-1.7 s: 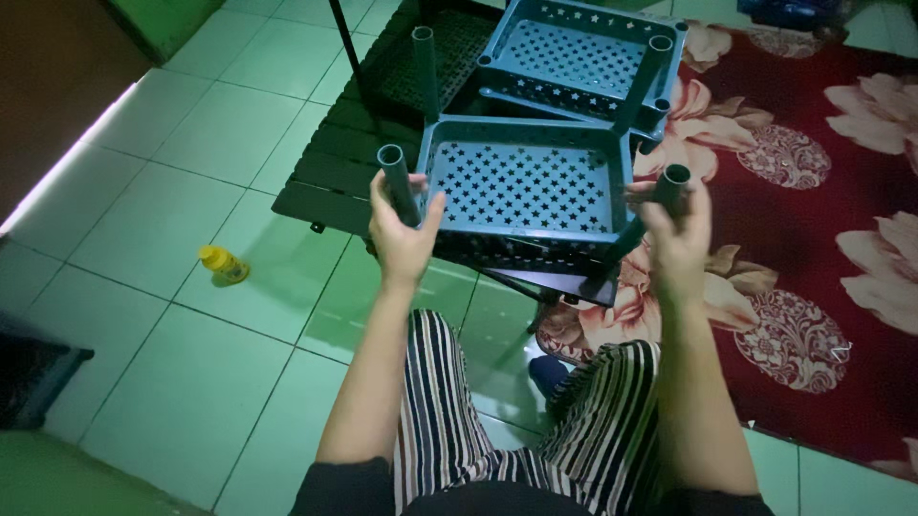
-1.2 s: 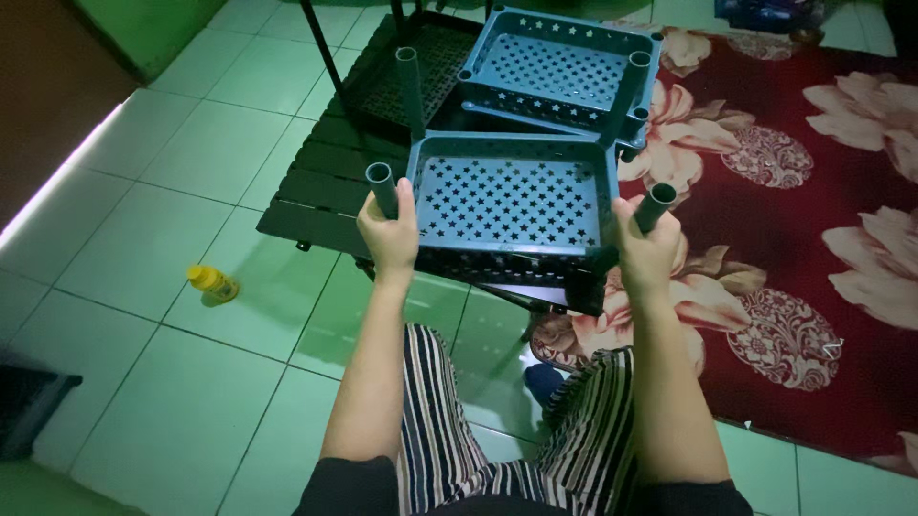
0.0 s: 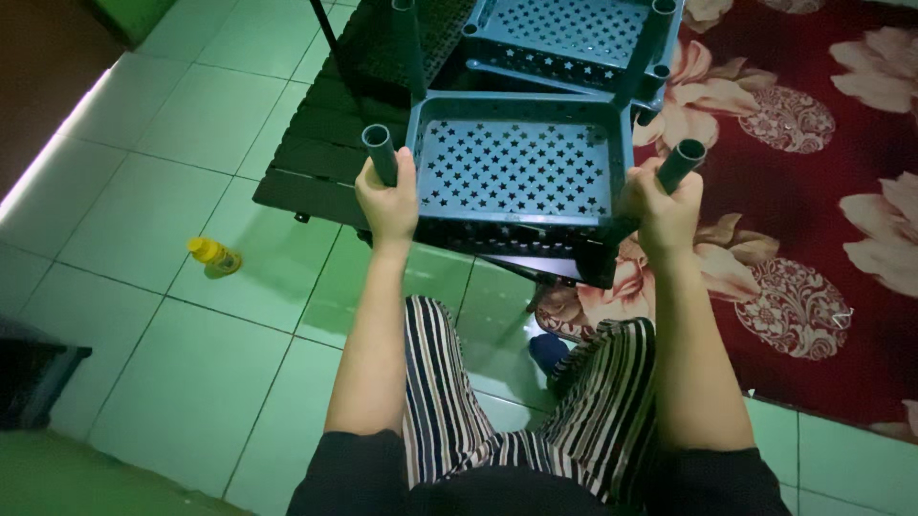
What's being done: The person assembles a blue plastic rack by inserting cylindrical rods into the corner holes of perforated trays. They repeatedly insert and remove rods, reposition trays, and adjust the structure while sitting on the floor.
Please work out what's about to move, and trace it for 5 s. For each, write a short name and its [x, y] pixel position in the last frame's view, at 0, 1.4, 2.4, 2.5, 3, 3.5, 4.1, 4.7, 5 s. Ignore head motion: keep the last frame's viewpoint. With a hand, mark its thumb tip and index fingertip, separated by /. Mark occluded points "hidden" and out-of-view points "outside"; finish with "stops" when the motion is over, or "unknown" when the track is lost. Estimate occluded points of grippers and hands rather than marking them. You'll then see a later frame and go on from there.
left hand: [405, 151]/[407, 173] [481, 207]/[463, 187] [521, 222]/[489, 206] [520, 223]/[488, 208] [519, 225]/[489, 206] [519, 220]/[486, 205] [404, 152]/[357, 133] [395, 133]/[393, 154] [397, 138]/[393, 159]
right hand: [638, 168]/[640, 196] [729, 79]/[732, 66] [636, 30]/[641, 48] [638, 30]/[641, 48] [640, 32]/[641, 54] [620, 48]/[629, 39] [644, 161]/[642, 160] [623, 176]/[632, 199] [623, 174]/[635, 199]

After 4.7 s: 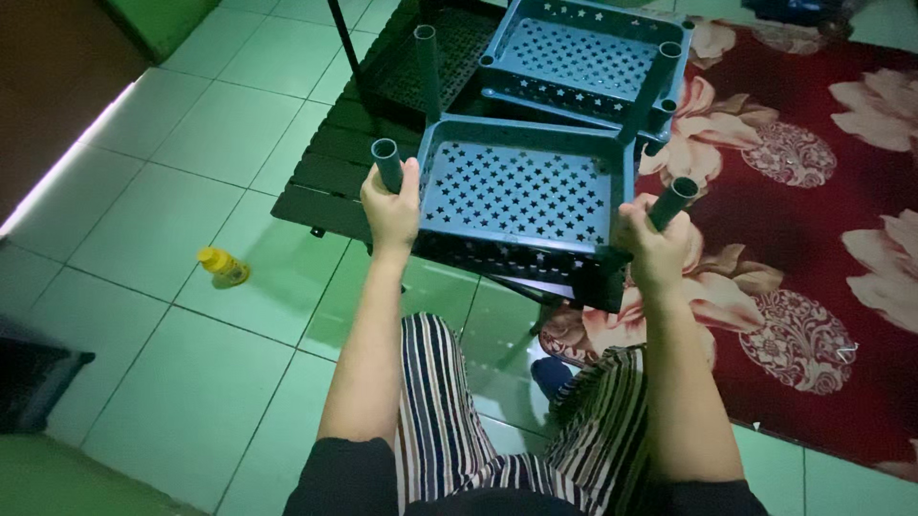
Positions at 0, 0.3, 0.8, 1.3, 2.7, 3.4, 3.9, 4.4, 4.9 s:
blue perforated tray with open corner holes: [582, 56] [582, 56] [582, 56] [582, 56] [582, 56] [593, 55] [720, 17] [720, 33] [326, 144]
left hand: [411, 161]/[408, 181] [412, 165]/[407, 185] [417, 171]/[385, 165] [505, 242]/[488, 225] [512, 249]/[482, 237] [513, 250]/[481, 239] [511, 248]/[479, 237] [508, 247]/[482, 216] [163, 290]/[199, 253]
right hand: [626, 208]/[634, 230] [626, 206]/[637, 230] [627, 210]/[634, 206] [696, 147]/[704, 137] [703, 84]/[674, 47] [662, 112]/[675, 97] [740, 101]/[759, 92] [839, 152]/[849, 111] [510, 189]/[502, 166]

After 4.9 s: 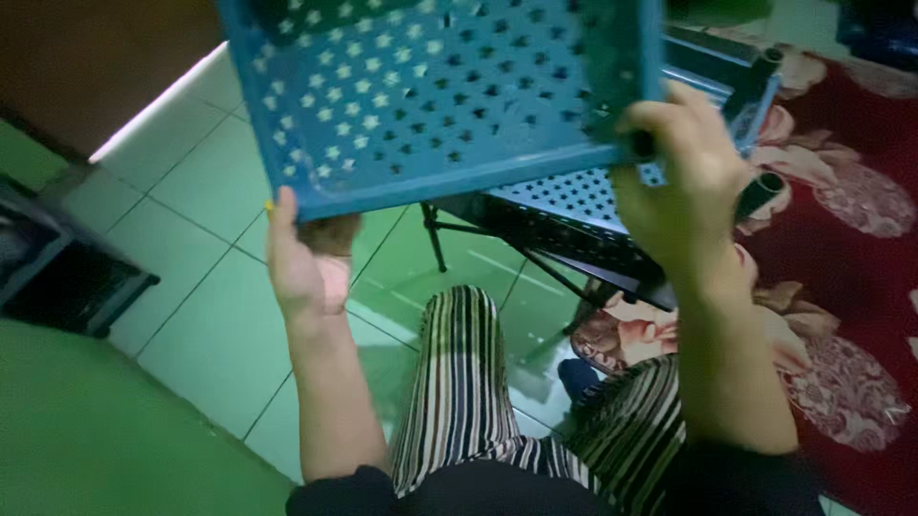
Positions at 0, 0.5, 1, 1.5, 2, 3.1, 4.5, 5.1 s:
blue perforated tray with open corner holes: [448, 79] [370, 137] [409, 155] [412, 152] [403, 163] stops
blue perforated tray with capped corners: [710, 86] [710, 86] [710, 86] [710, 86] [662, 96] [643, 157] [562, 256] [561, 253]
blue plastic rod: [698, 76] [698, 76] [698, 76] [698, 76] [698, 76] [698, 76] [591, 269] [589, 267]
blue plastic rod: [691, 86] [691, 86] [691, 86] [691, 86] [691, 86] [691, 86] [584, 289] [582, 287]
blue plastic rod: [685, 94] [685, 94] [685, 94] [685, 94] [685, 94] [685, 94] [587, 305] [588, 300]
left hand: [277, 189]/[308, 166] [345, 240]/[341, 229] [412, 226]/[398, 222] [395, 238]/[409, 227] [364, 255]/[353, 249] [487, 300]/[500, 224] [520, 333]/[526, 320] [519, 335]/[532, 333]
right hand: [617, 140]/[623, 110] [684, 191]/[716, 152] [734, 228]/[759, 196] [905, 200]/[917, 183] [742, 137]/[732, 159] outside [536, 335]/[531, 296] [531, 323]/[528, 282]

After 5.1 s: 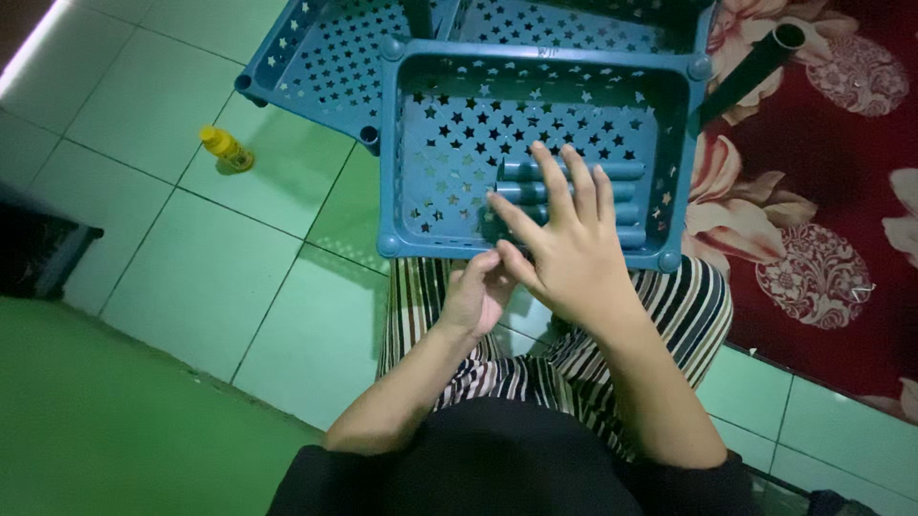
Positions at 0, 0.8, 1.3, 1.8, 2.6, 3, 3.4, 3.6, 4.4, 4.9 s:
blue plastic rod: [571, 171] [576, 168] [573, 160] [573, 160] [573, 160] [573, 160] [579, 160] [580, 163] [591, 155] [577, 165]
blue plastic rod: [565, 192] [596, 190] [587, 184] [596, 186] [591, 178] [588, 182] [585, 182] [585, 186] [587, 183] [576, 190]
left hand: [496, 253]/[510, 250] [492, 254]/[503, 239] [487, 254]/[495, 230] [492, 254]/[503, 233] [491, 250]/[505, 229] [491, 249]/[500, 222] stops
right hand: [504, 245]/[497, 198] [508, 246]/[502, 208] [516, 246]/[507, 200] [516, 239]/[500, 200] [530, 234]/[500, 191] [536, 225]/[516, 187] [488, 195]/[494, 157] [500, 197]/[505, 162] [534, 185]/[519, 164] [582, 165]/[540, 126]

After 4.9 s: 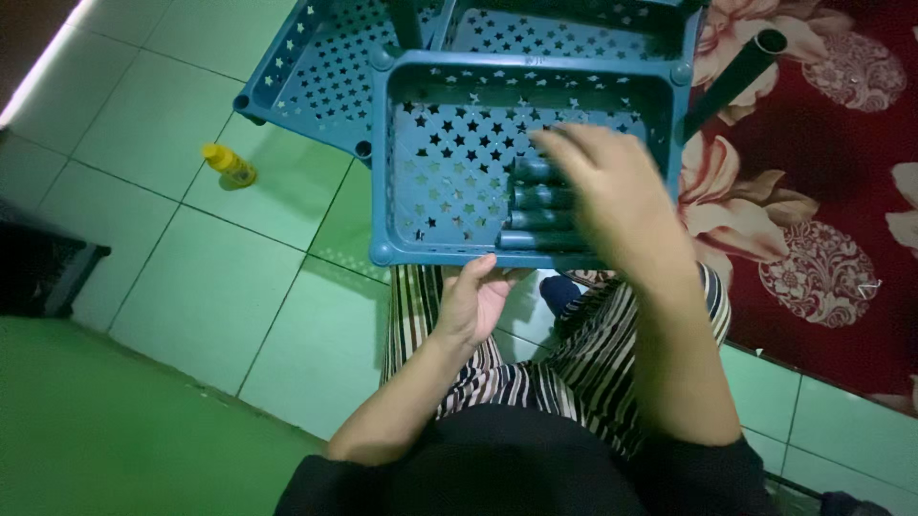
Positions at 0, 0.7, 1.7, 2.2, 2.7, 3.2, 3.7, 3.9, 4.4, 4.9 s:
blue perforated tray with open corner holes: [326, 72] [326, 72] [326, 72] [326, 72] [326, 72] [326, 72] [326, 72] [344, 62] [227, 50] [212, 55]
blue perforated tray with capped corners: [526, 162] [526, 162] [514, 173] outside outside outside outside outside stops
blue plastic rod: [574, 219] [580, 211] outside stops
blue plastic rod: [568, 239] [576, 234] outside stops
left hand: [492, 258]/[501, 235] [488, 263]/[496, 234] [461, 262]/[470, 238] [396, 267]/[389, 167] [541, 197]/[520, 121] [539, 173]/[524, 105] [341, 178]/[288, 184] [324, 155]/[307, 159] [252, 169]/[236, 161] [93, 270]/[116, 209]
right hand: [580, 175]/[538, 138] [531, 266]/[511, 234] [639, 218]/[637, 194] unknown

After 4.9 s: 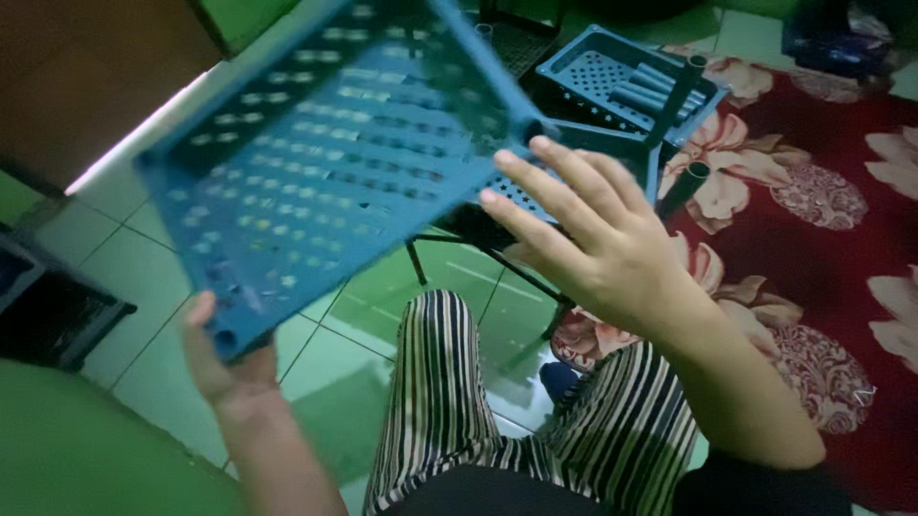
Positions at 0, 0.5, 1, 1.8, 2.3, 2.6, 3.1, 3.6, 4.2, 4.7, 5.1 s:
blue perforated tray with open corner holes: [337, 158] [593, 76] [597, 83] [597, 86] [592, 86] [603, 79] [618, 81] [614, 81] stops
left hand: [201, 298]/[222, 258] [439, 83]/[458, 70] [468, 64]/[482, 60] [472, 65]/[485, 52] [470, 62]/[486, 54] [447, 76]/[470, 73] [480, 137]/[464, 102] [482, 142]/[467, 109] [483, 141]/[463, 97] [476, 141]/[459, 100] [450, 113]/[449, 90]
right hand: [510, 251]/[496, 203] [753, 166]/[765, 110] [745, 174]/[747, 126] [731, 185]/[732, 138] [697, 186]/[730, 143] [707, 182]/[736, 133] [509, 118]/[504, 74] [495, 109]/[483, 79] [502, 122]/[482, 93] [514, 139]/[507, 94] [782, 146]/[712, 147]

